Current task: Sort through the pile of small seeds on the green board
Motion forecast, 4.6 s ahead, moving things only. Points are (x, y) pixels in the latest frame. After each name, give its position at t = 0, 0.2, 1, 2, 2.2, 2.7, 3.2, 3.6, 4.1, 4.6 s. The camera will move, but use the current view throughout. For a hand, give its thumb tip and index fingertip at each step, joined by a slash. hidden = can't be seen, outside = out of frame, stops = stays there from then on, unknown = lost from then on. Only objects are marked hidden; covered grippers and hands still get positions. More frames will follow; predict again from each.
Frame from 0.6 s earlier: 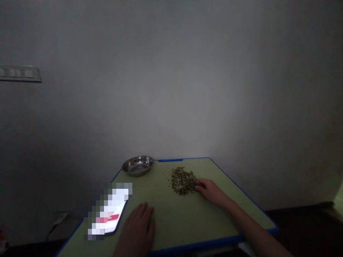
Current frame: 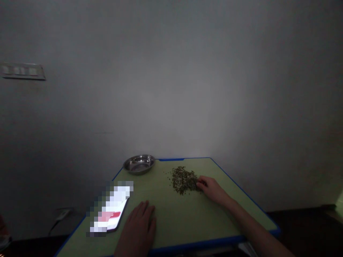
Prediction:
clear plastic protractor: (190, 185) (191, 185) (195, 184) (193, 185) (193, 185) (193, 184) (191, 184) (191, 188) (195, 186) (204, 192)
right hand: (198, 183)/(199, 187) (198, 183)/(200, 188) (202, 183)/(204, 187) (200, 185)/(201, 189) (201, 185)/(202, 189) (200, 185)/(202, 190) (198, 185)/(200, 190) (198, 188)/(199, 192) (204, 185)/(207, 190) (213, 191)/(217, 198)

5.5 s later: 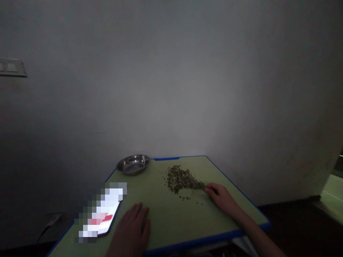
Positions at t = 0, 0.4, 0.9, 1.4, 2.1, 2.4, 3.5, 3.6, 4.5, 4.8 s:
right hand: (206, 189)/(209, 196) (203, 190)/(205, 196) (200, 191)/(201, 196) (204, 186)/(204, 192) (203, 190)/(203, 195) (203, 191)/(200, 191) (203, 193)/(199, 193) (203, 191)/(201, 194) (203, 186)/(205, 195) (203, 187)/(203, 192)

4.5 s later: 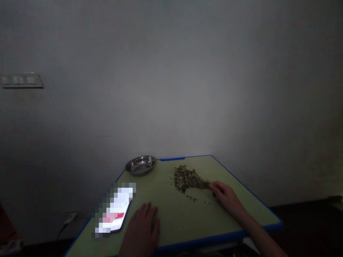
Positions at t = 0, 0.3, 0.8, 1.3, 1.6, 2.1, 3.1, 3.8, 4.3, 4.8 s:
clear plastic protractor: (203, 188) (204, 187) (204, 188) (206, 190) (198, 192) (191, 197) (184, 190) (174, 181) (183, 183) (184, 180)
pile of small seeds: (188, 178) (185, 180) (183, 180) (184, 181) (182, 180) (184, 176) (184, 176) (184, 176) (180, 176) (180, 176)
right hand: (210, 185)/(213, 194) (210, 186)/(210, 191) (211, 186)/(212, 191) (213, 190)/(212, 193) (204, 190)/(204, 193) (195, 191)/(194, 192) (184, 184)/(185, 185) (176, 178)/(176, 180) (184, 177)/(184, 178) (184, 175)/(185, 177)

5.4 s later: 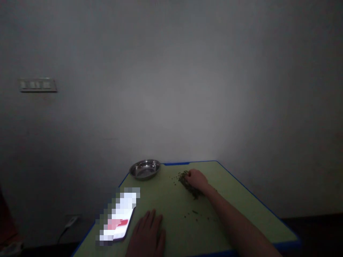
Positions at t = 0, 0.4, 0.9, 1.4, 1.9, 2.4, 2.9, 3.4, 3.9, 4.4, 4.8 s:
clear plastic protractor: (187, 181) (185, 180) (192, 172) (207, 184) (209, 203) (193, 207) (188, 206) (191, 220) (193, 230) (193, 237) (203, 232)
pile of small seeds: (190, 185) (190, 185) (198, 185) stops
right hand: (188, 177)/(188, 179) (186, 178)/(186, 179) (192, 166)/(192, 170) (210, 183)/(211, 186) (218, 206)/(216, 207) (198, 201)/(197, 201) (188, 200)/(186, 199) (189, 212)/(186, 210) (193, 220)/(191, 219) (193, 228)/(190, 227) (201, 221)/(200, 223)

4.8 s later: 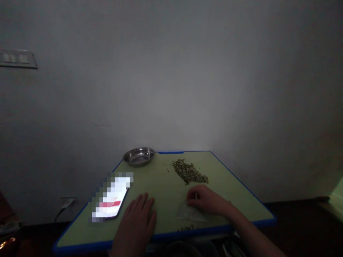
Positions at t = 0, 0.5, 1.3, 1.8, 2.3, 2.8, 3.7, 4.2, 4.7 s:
clear plastic protractor: (190, 213) (193, 218) (190, 219) (186, 221) (184, 220) (184, 219) (188, 184) (189, 185) (181, 170)
right hand: (189, 203)/(188, 205) (192, 209)/(191, 210) (189, 209)/(187, 209) (185, 211)/(183, 211) (184, 211)/(182, 211) (186, 209)/(184, 209) (189, 178)/(188, 179) (189, 178)/(189, 180) (183, 164)/(183, 166)

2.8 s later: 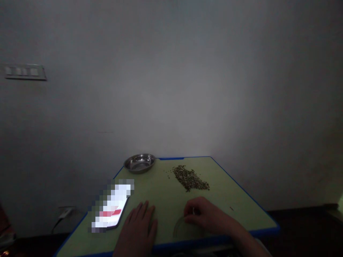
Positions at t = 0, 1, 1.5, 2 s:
clear plastic protractor: (186, 228) (190, 191) (191, 192) (183, 177)
right hand: (188, 218)/(186, 217) (191, 185)/(190, 186) (190, 185)/(191, 187) (184, 170)/(184, 172)

